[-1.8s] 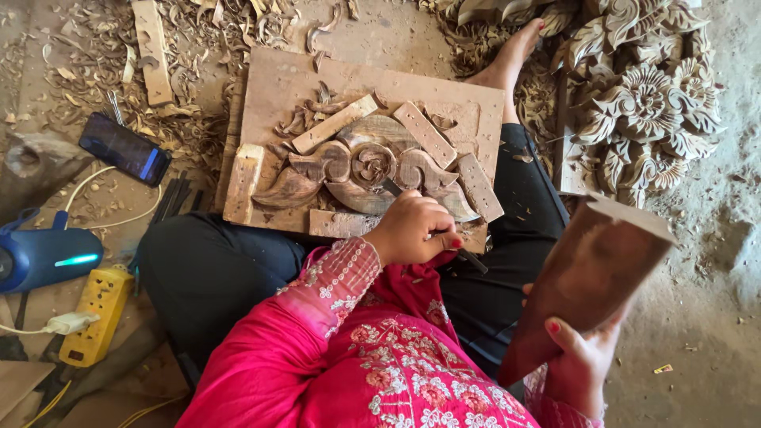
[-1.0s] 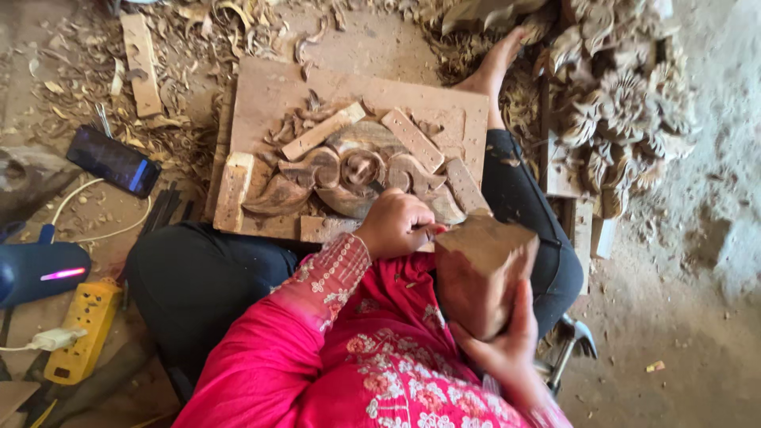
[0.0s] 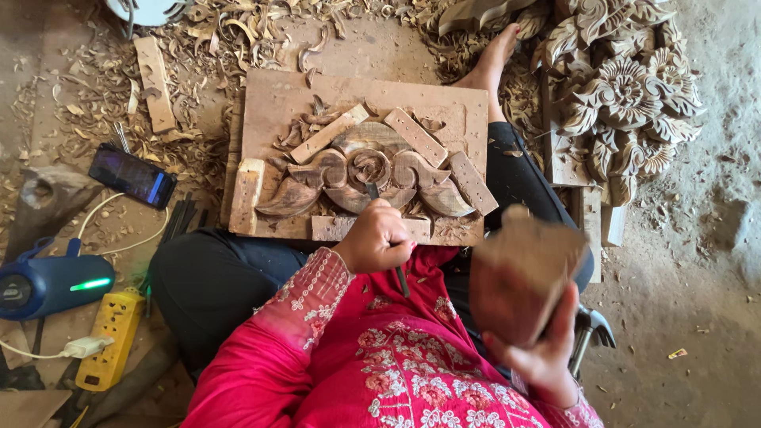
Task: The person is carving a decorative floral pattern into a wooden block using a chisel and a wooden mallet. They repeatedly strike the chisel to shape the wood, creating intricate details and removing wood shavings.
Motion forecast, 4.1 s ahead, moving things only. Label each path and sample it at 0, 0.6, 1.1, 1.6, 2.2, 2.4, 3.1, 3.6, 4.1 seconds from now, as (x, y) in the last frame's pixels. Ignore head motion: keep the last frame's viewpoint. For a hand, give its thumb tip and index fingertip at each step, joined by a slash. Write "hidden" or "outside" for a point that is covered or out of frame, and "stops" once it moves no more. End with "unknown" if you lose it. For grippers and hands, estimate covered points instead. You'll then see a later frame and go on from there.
wooden mallet: (523, 283) (409, 317) (444, 280) (478, 267) (384, 335) (377, 361) (374, 316) (455, 248) (479, 210)
metal chisel with wide flared tip: (389, 240) (380, 228) (316, 154) (373, 244) (369, 226) (366, 237) (366, 220) (329, 155) (303, 196)
left hand: (410, 246)/(391, 253) (405, 239)/(390, 243) (300, 136)/(308, 167) (388, 259)/(365, 250) (377, 257)/(357, 244) (379, 251)/(359, 238) (372, 236)/(356, 228) (318, 154)/(335, 160) (325, 188)/(318, 186)
right hand: (496, 349)/(562, 286) (442, 360)/(447, 327) (452, 334)/(485, 293) (470, 319)/(514, 270) (414, 379)/(388, 371) (403, 384)/(366, 396) (401, 362)/(347, 337) (460, 305)/(470, 245) (474, 263)/(498, 203)

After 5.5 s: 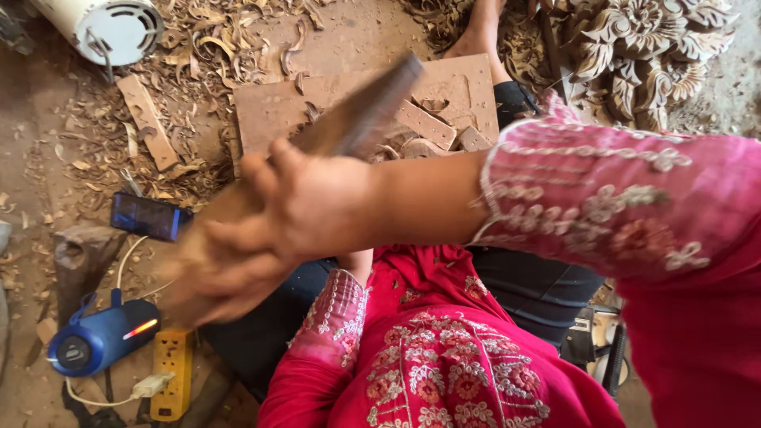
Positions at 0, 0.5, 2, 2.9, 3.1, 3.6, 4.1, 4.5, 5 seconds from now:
wooden mallet: (279, 196) (343, 176) (452, 395) (524, 263) (528, 261) (544, 382) (515, 264) (528, 239) (505, 221)
metal chisel with wide flared tip: hidden hidden (383, 252) (385, 262) (394, 254) (408, 237) (326, 217) (355, 175) (324, 159)
left hand: (376, 186)/(367, 186) (382, 181)/(374, 182) (391, 226)/(381, 230) (380, 227)/(385, 224) (394, 231)/(395, 230) (402, 216)/(396, 217) (346, 180)/(341, 180) (376, 186)/(368, 187) (339, 176)/(338, 179)
right hand: (357, 270)/(203, 292) (347, 235)/(260, 253) (461, 373)/(453, 336) (515, 318)/(561, 262) (521, 318)/(569, 262) (502, 376)/(543, 331) (508, 320)/(564, 268) (516, 296)/(570, 242) (502, 278)/(538, 210)

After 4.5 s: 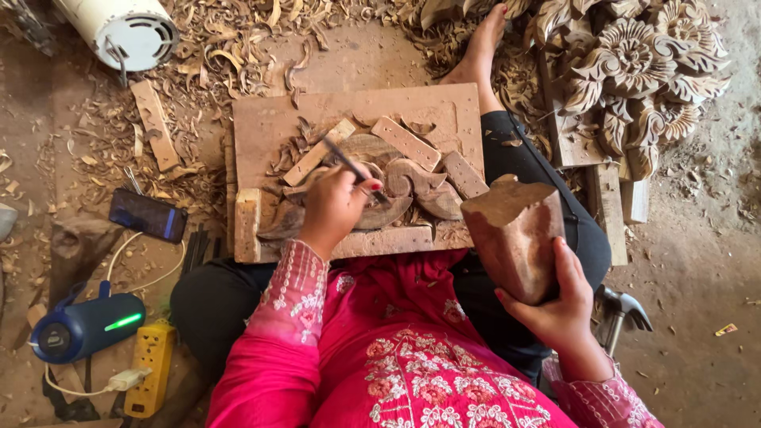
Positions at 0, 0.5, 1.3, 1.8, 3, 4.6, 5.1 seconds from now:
wooden mallet: (517, 238) (495, 219) (473, 217) (473, 214) (279, 131) (412, 61) (384, 52)
metal chisel with wide flared tip: (354, 169) (326, 152) (298, 185) (288, 193) (295, 220) (330, 108) (334, 114)
left hand: (374, 180)/(367, 181) (339, 169)/(338, 172) (320, 174)/(315, 175) (307, 185)/(300, 186) (331, 201)/(325, 197) (350, 132)/(343, 126) (352, 133)/(345, 131)
right hand: (503, 293)/(557, 241) (491, 274)/(526, 209) (478, 270)/(499, 204) (479, 269)/(511, 194) (315, 163)/(256, 104) (417, 96)/(438, 38) unknown

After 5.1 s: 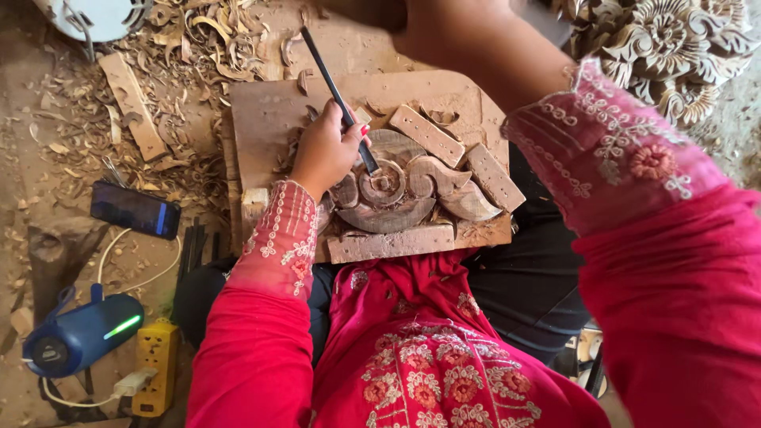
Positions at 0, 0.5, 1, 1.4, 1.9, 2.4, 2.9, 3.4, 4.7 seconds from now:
wooden mallet: (403, 35) (373, 24) (469, 73) (489, 60) (435, 23) (515, 49) (587, 75) (534, 73) (609, 218)
metal chisel with wide flared tip: (340, 101) (348, 115) (338, 107) (373, 95) (381, 100) (334, 145) (431, 105) (446, 113) (469, 193)
left hand: (360, 122)/(352, 119) (363, 140)/(359, 140) (360, 135)/(350, 130) (381, 125)/(375, 120) (385, 129)/(379, 121) (361, 148)/(354, 151) (407, 143)/(406, 129) (417, 154)/(419, 137) (497, 192)/(485, 193)

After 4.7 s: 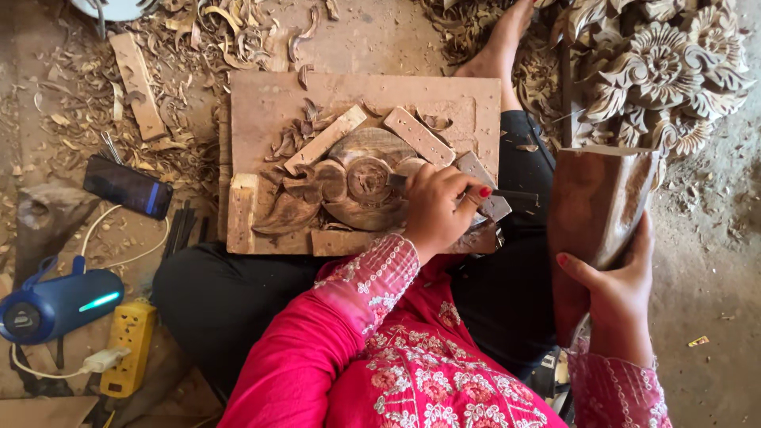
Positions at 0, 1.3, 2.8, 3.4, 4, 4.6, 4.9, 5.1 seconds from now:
wooden mallet: (597, 226) (623, 196) (532, 244) (488, 220) (505, 221) (475, 244) (488, 228) (486, 218)
metal chisel with wide flared tip: (464, 190) (454, 175) (440, 212) (417, 222) (149, 274) hidden hidden hidden
left hand: (492, 191)/(480, 191) (481, 172)/(461, 179) (449, 212)/(440, 214) (372, 238)/(373, 227) (157, 282)/(157, 271) (174, 261)/(181, 259) (146, 266)/(148, 255) (105, 259)/(91, 259)
right hand: (560, 259)/(631, 199) (571, 245)/(642, 166) (511, 309)/(587, 228) (483, 268)/(523, 202) (486, 265)/(532, 194) (453, 273)/(499, 200) (478, 267)/(520, 201) (481, 263)/(523, 200)

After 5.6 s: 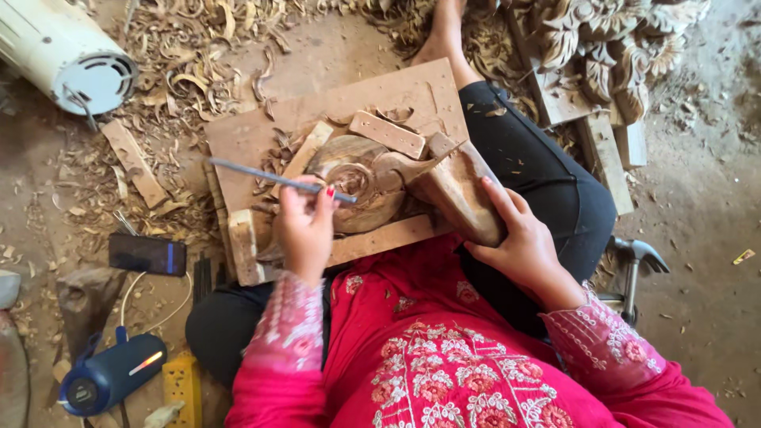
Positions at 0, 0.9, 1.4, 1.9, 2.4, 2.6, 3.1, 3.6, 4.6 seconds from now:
wooden mallet: (461, 194) (498, 112) (402, 119) (480, 138) (519, 110) (403, 136) (482, 134) (515, 123) (480, 154)
narrow metal chisel: (283, 180) (333, 162) (322, 174) (310, 185) (336, 169) (329, 166) (313, 158) (331, 166) (312, 164)
left hand: (327, 193)/(318, 187) (358, 166)/(350, 165) (362, 176)/(361, 170) (342, 175)/(334, 172) (354, 166)/(346, 168) (361, 165)/(346, 149) (342, 164)/(334, 164) (351, 167)/(339, 166) (332, 168)/(325, 167)
right hand: (470, 248)/(487, 177) (470, 197)/(545, 92) (432, 147)/(398, 113) (480, 200)/(533, 116) (478, 213)/(561, 91) (437, 161)/(417, 115) (481, 203)/(537, 110) (503, 232)/(609, 104) (491, 234)/(528, 127)

